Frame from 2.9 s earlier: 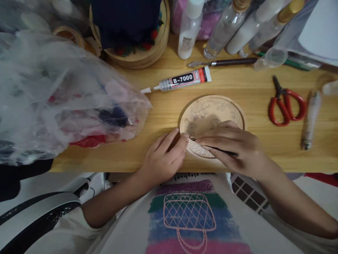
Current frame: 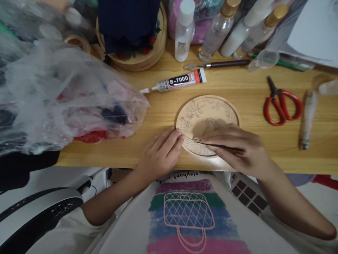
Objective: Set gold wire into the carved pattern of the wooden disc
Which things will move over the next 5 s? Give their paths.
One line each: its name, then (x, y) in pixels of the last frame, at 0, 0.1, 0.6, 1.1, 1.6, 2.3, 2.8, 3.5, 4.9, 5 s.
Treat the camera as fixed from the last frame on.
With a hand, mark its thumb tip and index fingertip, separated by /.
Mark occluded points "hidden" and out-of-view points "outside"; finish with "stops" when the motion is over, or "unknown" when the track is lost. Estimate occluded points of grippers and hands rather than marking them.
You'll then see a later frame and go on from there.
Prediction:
black tweezers: (219, 146) (218, 146) (217, 146) (217, 146) (213, 145) (213, 142) (214, 142) (214, 141) (218, 145) (218, 145)
left hand: (178, 149)/(184, 137) (178, 149)/(184, 137) (175, 150)/(184, 140) (176, 149)/(184, 139) (176, 150)/(183, 139) (177, 150)/(184, 138) (177, 150)/(184, 138) (176, 150)/(184, 138) (185, 152)/(187, 138) (185, 151)/(187, 138)

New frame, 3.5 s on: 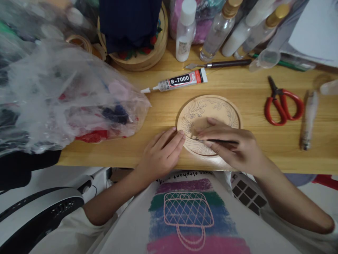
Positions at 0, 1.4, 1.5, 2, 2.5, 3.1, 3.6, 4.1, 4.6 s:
black tweezers: (215, 141) (219, 145) (219, 145) (220, 144) (291, 166) (212, 147) (210, 145) (210, 145) (208, 149)
left hand: (177, 150)/(185, 138) (186, 151)/(188, 138) stops
right hand: (208, 144)/(197, 141) (210, 147)/(200, 145) (211, 147)/(200, 145) (212, 147)/(201, 146) (269, 157)/(251, 160) (209, 145)/(207, 146) (208, 144)/(197, 145) (209, 142)/(197, 145) (210, 140)/(200, 146)

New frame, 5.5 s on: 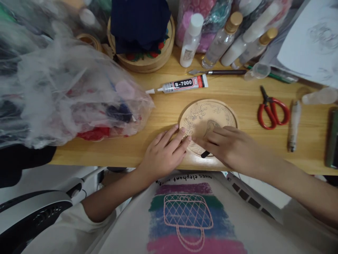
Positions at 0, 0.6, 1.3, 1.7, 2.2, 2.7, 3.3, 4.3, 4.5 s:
black tweezers: (206, 153) (210, 157) (209, 154) (210, 154) (209, 154) (209, 154) (209, 153) (216, 154) (216, 155)
left hand: (186, 151)/(189, 139) (185, 150)/(189, 138) (183, 150)/(189, 138) (183, 138)/(187, 135) (187, 134)/(184, 136) (184, 135)/(185, 136) (182, 144)/(188, 136) (181, 145)/(188, 136) (189, 151)/(195, 138)
right hand: (208, 144)/(195, 141) (210, 147)/(197, 143) (210, 145)/(196, 141) (211, 144)/(196, 141) (211, 144)/(196, 141) (211, 144)/(196, 141) (211, 144)/(195, 140) (216, 144)/(202, 141) (216, 144)/(202, 142)

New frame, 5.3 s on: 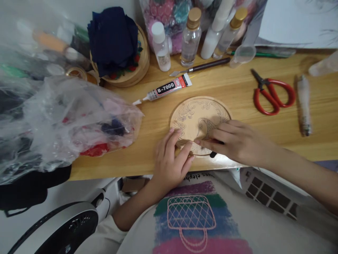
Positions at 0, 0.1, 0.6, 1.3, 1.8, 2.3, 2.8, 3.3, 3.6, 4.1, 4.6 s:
black tweezers: (213, 154) (217, 154) (219, 152) (221, 152) (220, 152) (220, 152) (220, 151) (221, 151) (222, 150) (223, 148) (223, 145)
thin gold wire: (193, 141) (195, 141) (196, 141) (197, 141) (197, 141) (198, 141) (200, 140) (200, 140) (200, 140) stops
right hand: (211, 142)/(198, 141) (214, 143)/(201, 141) (217, 142)/(201, 140) (219, 140)/(206, 140) (219, 140)/(205, 140) (218, 141)/(204, 139) (218, 141)/(208, 139) (218, 140)/(207, 140) (220, 138)/(210, 140) (220, 134)/(212, 137) (223, 132)/(212, 134)

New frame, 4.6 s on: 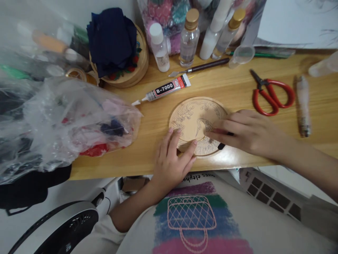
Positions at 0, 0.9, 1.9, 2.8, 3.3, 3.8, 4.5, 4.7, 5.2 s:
black tweezers: (221, 146) (220, 150) (225, 153) (215, 163) (216, 163) (215, 162) (222, 153) (221, 151) (219, 150)
left hand: (193, 156)/(195, 142) (194, 156)/(196, 142) (192, 155)/(196, 142) (178, 141)/(191, 138) (191, 151)/(195, 135) (195, 154)/(200, 140) stops
right hand: (222, 133)/(211, 135) (218, 138)/(206, 138) (219, 139)/(206, 136) (211, 153)/(206, 141) (212, 155)/(206, 140) (212, 152)/(206, 140) (217, 142)/(208, 138) (212, 141)/(209, 139) (213, 139)/(209, 139)

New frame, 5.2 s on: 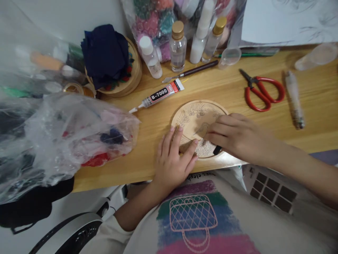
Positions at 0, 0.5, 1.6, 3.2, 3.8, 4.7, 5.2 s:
black tweezers: (218, 150) (221, 148) (215, 153) (211, 153) (214, 153) (220, 153) (219, 151)
left hand: (195, 155)/(198, 140) (195, 155)/(197, 141) (183, 149)/(193, 140) stops
right hand: (210, 139)/(207, 140) (215, 138)/(209, 137) (208, 146)/(208, 143) (203, 145)/(205, 143) unknown

